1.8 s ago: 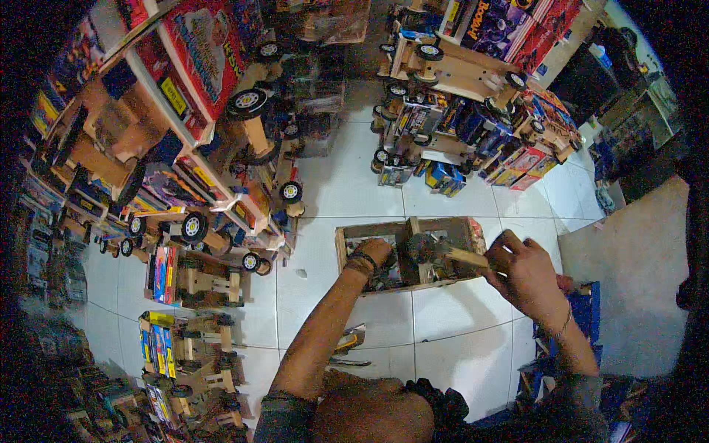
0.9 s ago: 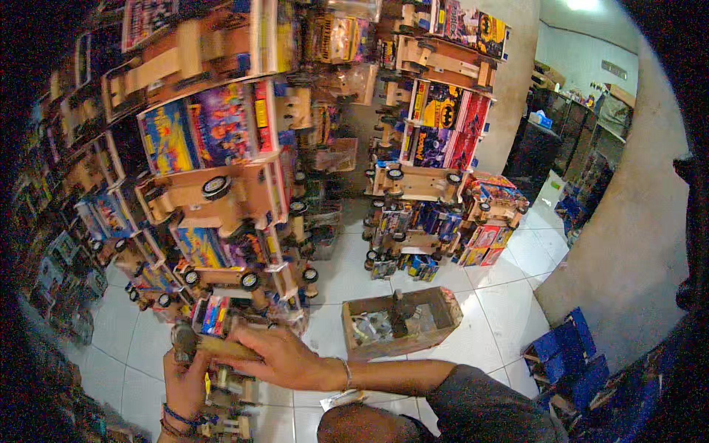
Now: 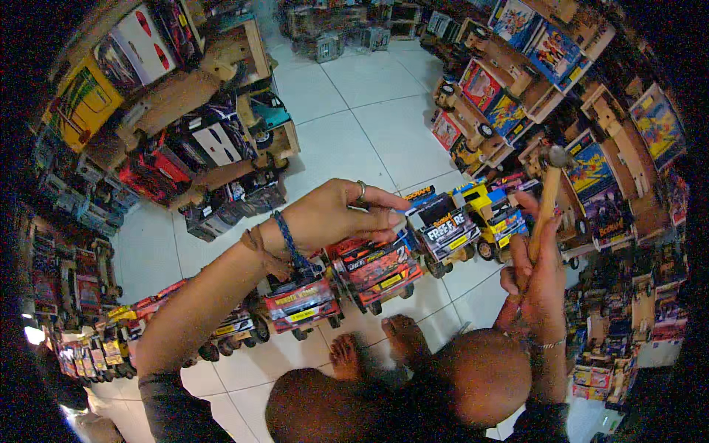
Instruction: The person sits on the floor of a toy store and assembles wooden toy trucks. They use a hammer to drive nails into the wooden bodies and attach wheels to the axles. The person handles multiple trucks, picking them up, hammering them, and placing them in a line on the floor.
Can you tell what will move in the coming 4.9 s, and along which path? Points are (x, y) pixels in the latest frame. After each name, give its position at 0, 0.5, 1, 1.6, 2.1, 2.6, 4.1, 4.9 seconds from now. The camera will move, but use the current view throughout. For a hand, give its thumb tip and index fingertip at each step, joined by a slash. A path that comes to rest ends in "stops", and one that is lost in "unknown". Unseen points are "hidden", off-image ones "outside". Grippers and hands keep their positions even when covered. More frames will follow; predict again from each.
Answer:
wooden-handled hammer: (544, 216) (525, 196) (484, 235) (462, 258) (459, 260) (449, 266) (442, 267) (438, 271)
small metal piece with nail: (401, 218) (396, 234) stops
left hand: (398, 221)/(402, 210) (393, 236)/(394, 232) (393, 239)/(391, 236) stops
right hand: (548, 214)/(513, 201) (532, 219)/(508, 201) (490, 259)/(481, 236) (474, 278)/(471, 266) (472, 281)/(469, 268) (470, 287)/(461, 262) (467, 291)/(450, 259) (475, 298)/(457, 260)

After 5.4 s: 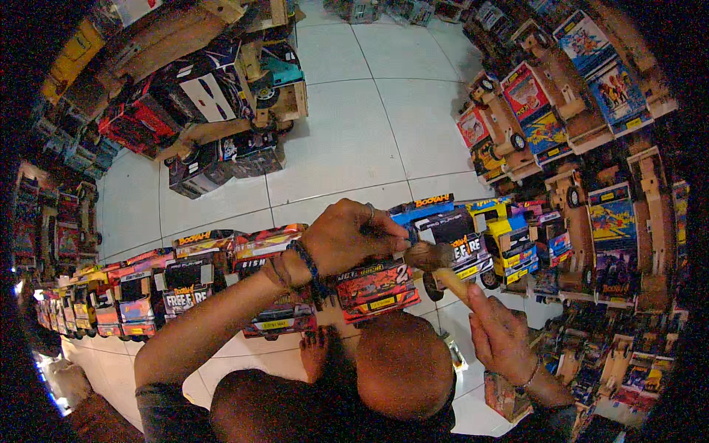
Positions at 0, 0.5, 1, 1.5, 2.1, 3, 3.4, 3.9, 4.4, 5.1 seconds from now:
wooden-handled hammer: (459, 288) (438, 279) (428, 278) (497, 355) (507, 398) (489, 433) (504, 439) (560, 404) (581, 292) (486, 220)
small metal piece with nail: hidden hidden hidden hidden hidden hidden (528, 417) (557, 387) (531, 299) (413, 239)
left hand: (400, 248)/(396, 241) (392, 249)/(389, 238) (395, 236)/(388, 227) (454, 239)/(456, 225) (519, 394)/(523, 389) (486, 378)/(487, 375) (525, 422)/(529, 416) (560, 388)/(557, 376) (540, 306)/(536, 279) (405, 247)/(409, 231)
right hand: (465, 326)/(463, 287) (420, 312)/(442, 296) (415, 303)/(427, 286) (487, 367)/(488, 362) (496, 400)/(505, 399) (488, 428)/(488, 424) (505, 432)/(504, 428) (552, 400)/(554, 394) (553, 311)/(538, 302) (453, 249)/(445, 234)

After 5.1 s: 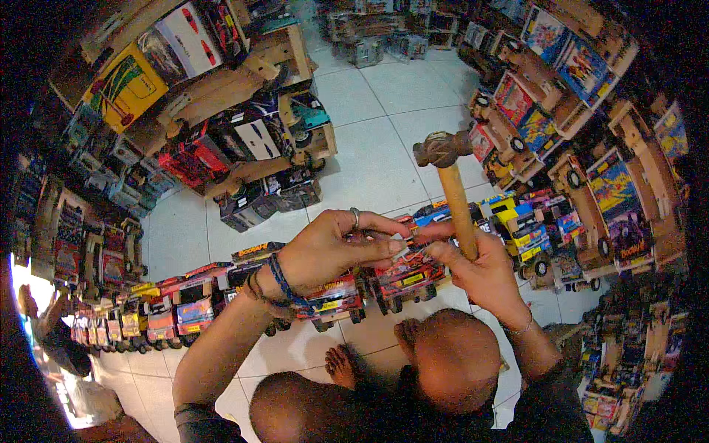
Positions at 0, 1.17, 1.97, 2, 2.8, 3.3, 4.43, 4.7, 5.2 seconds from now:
wooden-handled hammer: (461, 219) (483, 265) (440, 279) (440, 279) (448, 276) (468, 270) (451, 392) hidden hidden
small metal piece with nail: (402, 244) (379, 253) (376, 258) (376, 259) (375, 257) hidden hidden hidden hidden
metal staple gun: hidden hidden hidden hidden hidden hidden (474, 361) (477, 358) (546, 315)
left hand: (394, 249)/(401, 239) (374, 259)/(376, 250) (373, 266)/(375, 258) (373, 265)/(375, 258) (373, 263)/(371, 256) (365, 267)/(367, 257) (363, 313)/(363, 251) (361, 277)/(359, 229) (388, 307)/(393, 288)
right hand: (435, 247)/(430, 237) (475, 292)/(474, 279) (470, 308)/(451, 275) (471, 310)/(450, 278) (476, 312)/(451, 279) (478, 304)/(479, 260) (461, 375)/(481, 363) (469, 374)/(480, 365) (551, 340)/(555, 319)

